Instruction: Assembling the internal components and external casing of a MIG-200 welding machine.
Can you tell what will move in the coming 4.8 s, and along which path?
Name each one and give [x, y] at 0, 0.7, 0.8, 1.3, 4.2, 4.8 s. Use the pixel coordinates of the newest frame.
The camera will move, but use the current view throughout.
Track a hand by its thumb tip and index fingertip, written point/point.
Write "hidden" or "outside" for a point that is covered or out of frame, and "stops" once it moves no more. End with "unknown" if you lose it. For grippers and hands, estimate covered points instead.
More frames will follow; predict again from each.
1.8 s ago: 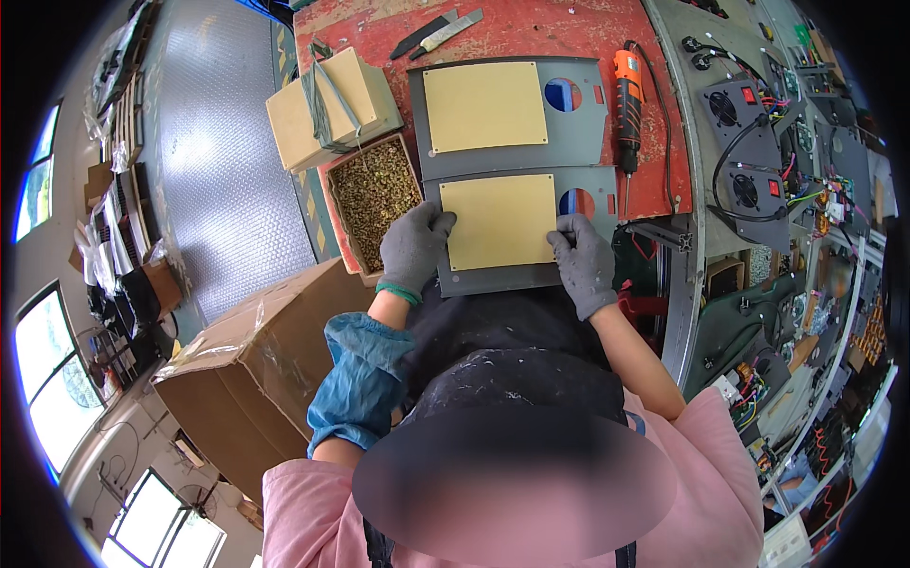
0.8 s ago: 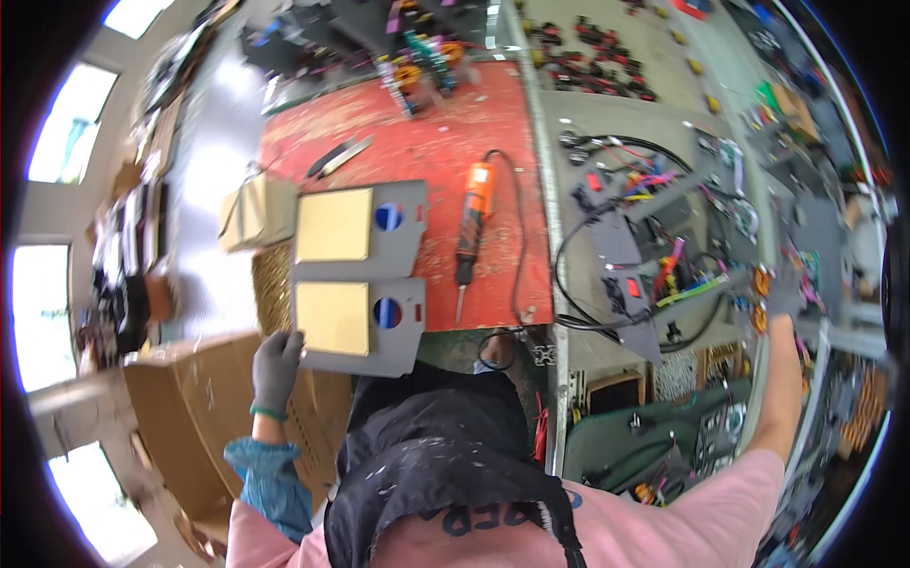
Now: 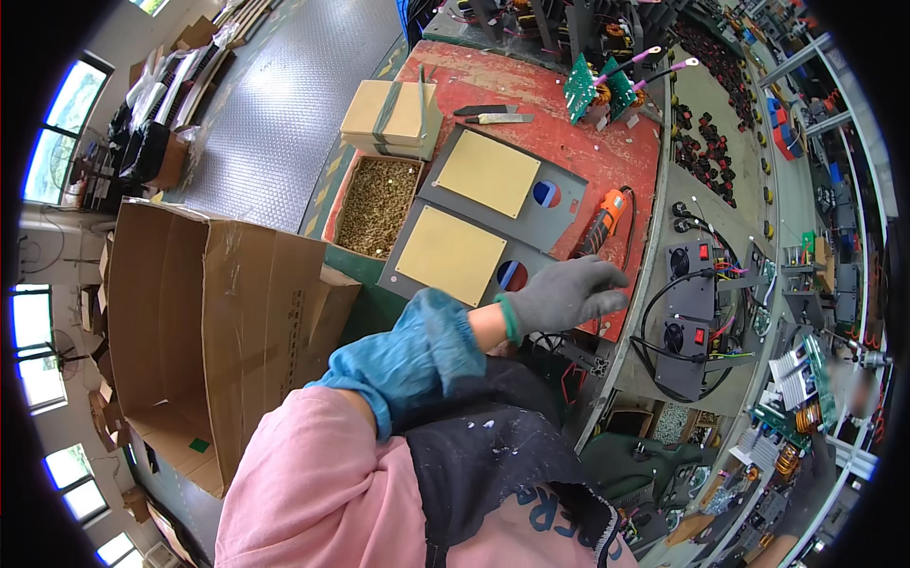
green circuit board with heatsink and coil: [772, 447] [392, 299] [372, 295] [306, 259] [454, 246] [454, 246]
green circuit board with heatsink and coil: [801, 390] [403, 355] [363, 351] [495, 236] [489, 166] [489, 167]
left hand: [617, 299]/[616, 281] [384, 272]/[431, 291] [370, 269]/[408, 283] [291, 267]/[317, 255] [437, 201]/[442, 186] [443, 206]/[444, 188]
right hand: [806, 458]/[815, 436] [426, 350]/[393, 296] [387, 358]/[355, 311] [529, 238]/[568, 203] [521, 162]/[521, 133] [521, 165]/[518, 136]

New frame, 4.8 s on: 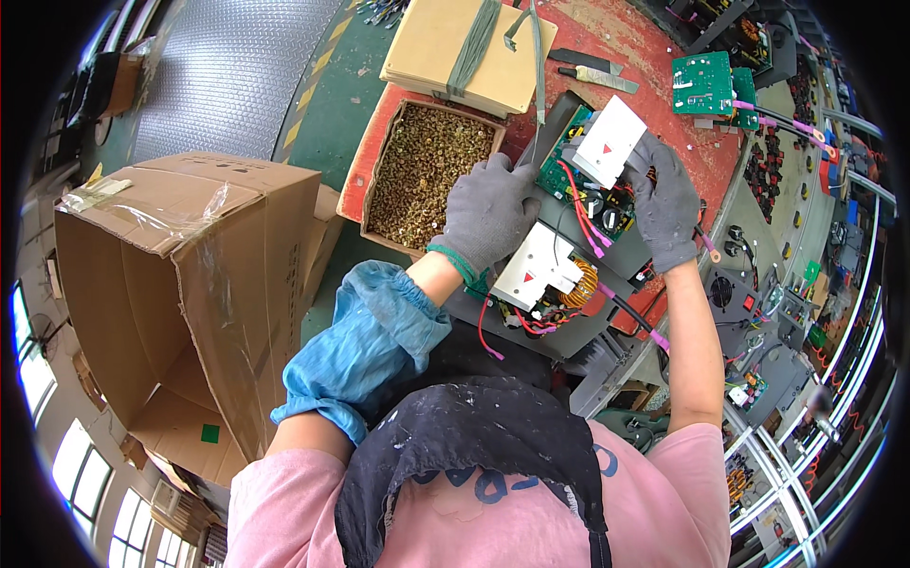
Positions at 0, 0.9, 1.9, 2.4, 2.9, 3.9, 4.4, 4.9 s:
orange and black electric screwdriver: [673, 248] [673, 248] [717, 501] [674, 557] outside [644, 459] [627, 437] [650, 438]
left hand: [529, 203]/[531, 173] [426, 204]/[424, 181] [518, 278]/[534, 270] [543, 308]/[546, 313] [562, 306]/[544, 335] [553, 266]/[547, 265] [554, 268]/[551, 263] [558, 271]/[571, 243]
right hand: [634, 173]/[644, 138] [702, 272]/[711, 261] [736, 512]/[776, 459] [706, 530]/[758, 473] [676, 547]/[728, 492] [621, 426]/[632, 405] [596, 394]/[612, 375] [598, 393]/[637, 375]

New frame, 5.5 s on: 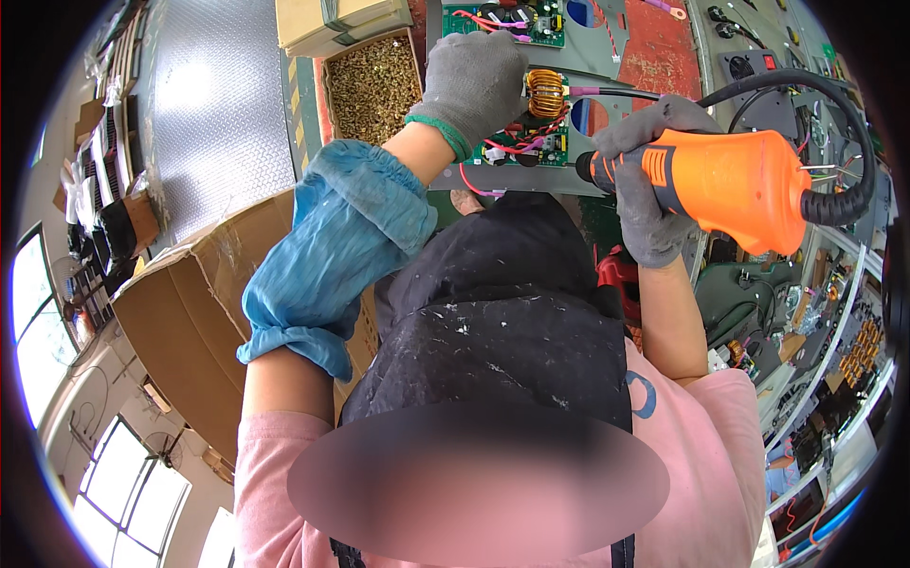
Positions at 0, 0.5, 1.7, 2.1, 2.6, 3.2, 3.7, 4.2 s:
orange and black electric screwdriver: [704, 179] [680, 217] [799, 179] [792, 129] [735, 71] [687, 35] [733, 28] outside
left hand: [516, 101]/[508, 73] [522, 97]/[514, 69] [537, 57]/[546, 90] [444, 91]/[457, 128] [471, 180]/[445, 172] [472, 174]/[452, 167] [393, 111]/[420, 125] [381, 113]/[417, 126]
right hand: [605, 170]/[644, 113] [589, 175]/[624, 131] unknown

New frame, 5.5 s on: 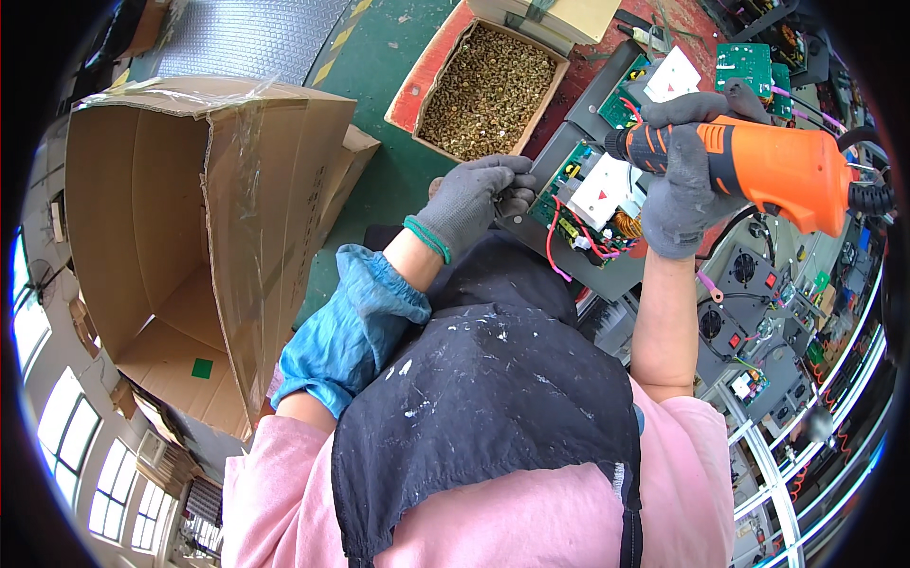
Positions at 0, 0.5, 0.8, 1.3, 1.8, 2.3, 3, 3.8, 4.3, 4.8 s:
orange and black electric screwdriver: [732, 160] [746, 181] [750, 200] [749, 207] [739, 167] [724, 183] [722, 165] [710, 156] [725, 155] [720, 154]
left hand: [507, 169]/[528, 169] [526, 149]/[541, 155] [543, 128]/[555, 152] [543, 128]/[548, 160] [513, 137]/[526, 151] [507, 142]/[519, 142] [540, 140]/[546, 149] [540, 127]/[536, 147] [537, 121]/[533, 145] [532, 118]/[533, 143]
right hand: [670, 124]/[724, 88] [714, 152]/[766, 99] [763, 203]/[790, 119] [774, 230]/[786, 135] [701, 133]/[748, 89] [657, 139]/[703, 107] [642, 137]/[664, 103] [641, 119]/[682, 85] [645, 125]/[697, 95] [643, 130]/[685, 96]

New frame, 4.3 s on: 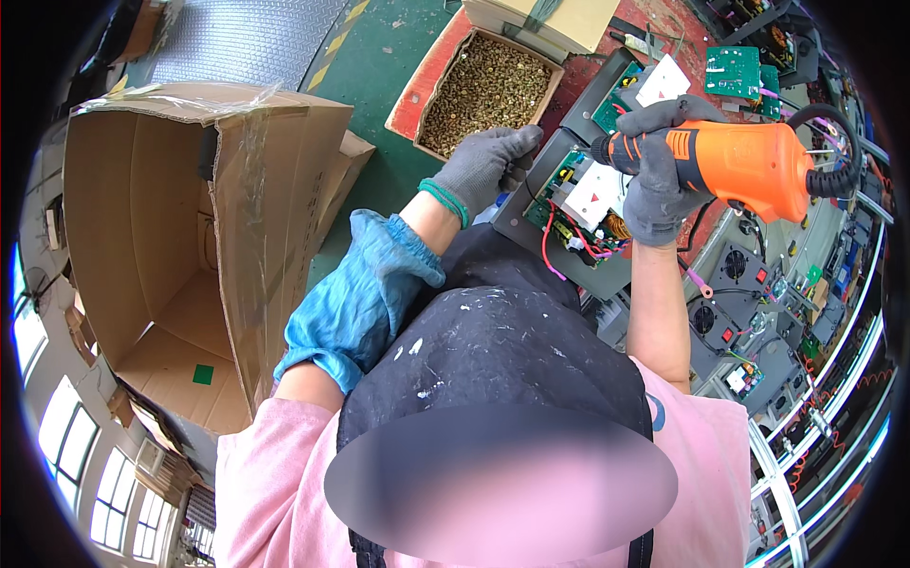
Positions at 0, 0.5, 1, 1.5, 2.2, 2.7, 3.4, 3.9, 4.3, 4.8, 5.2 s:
orange and black electric screwdriver: [711, 160] [707, 159] [766, 210] [815, 307] [807, 322] [797, 315] [766, 266] [768, 237] [798, 266] [794, 241] [793, 238]
green circuit board with heatsink and coil: [651, 91] [651, 91] [651, 91] [651, 91] [651, 91] [651, 91] [657, 121] stops
left hand: [533, 128]/[529, 151] [528, 126]/[529, 150] [545, 112]/[544, 138] [609, 114]/[598, 143] [637, 120]/[635, 146] [653, 124]/[633, 155] [640, 93]/[605, 96] [637, 97]/[609, 100] [586, 93]/[589, 103] [614, 105]/[619, 127] [618, 104]/[617, 132]
right hand: [636, 134]/[685, 105] [634, 138]/[674, 105] [722, 200]/[758, 122] [812, 371]/[843, 274] [807, 366]/[832, 297] [804, 336]/[815, 288] [748, 227]/[769, 221] [742, 199]/[770, 186] [818, 292]/[838, 230] [822, 314]/[840, 225] [819, 305]/[815, 221]

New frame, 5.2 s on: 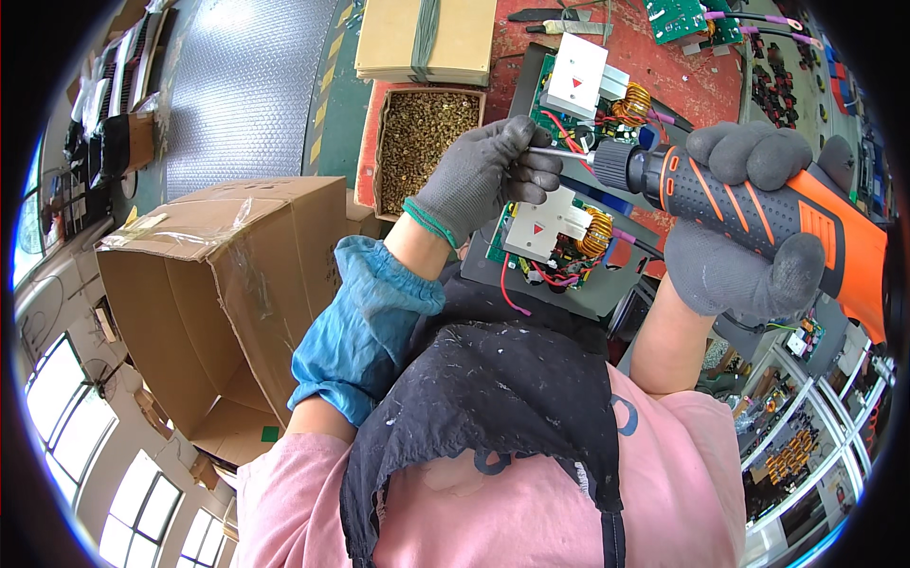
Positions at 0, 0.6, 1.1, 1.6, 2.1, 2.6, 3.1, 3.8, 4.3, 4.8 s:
orange and black electric screwdriver: [751, 210] [745, 194] outside outside outside [649, 17] outside outside outside outside
left hand: [524, 116]/[543, 142] [527, 105]/[547, 146] [538, 140]/[522, 141] [543, 150]/[517, 143] [503, 105]/[520, 110] [487, 86]/[511, 106] [541, 136]/[516, 144] [545, 151]/[519, 146] [544, 148]/[522, 142] [523, 104]/[520, 92]
right hand: [808, 299]/[781, 169] [814, 279]/[780, 147] outside outside outside outside outside outside outside outside

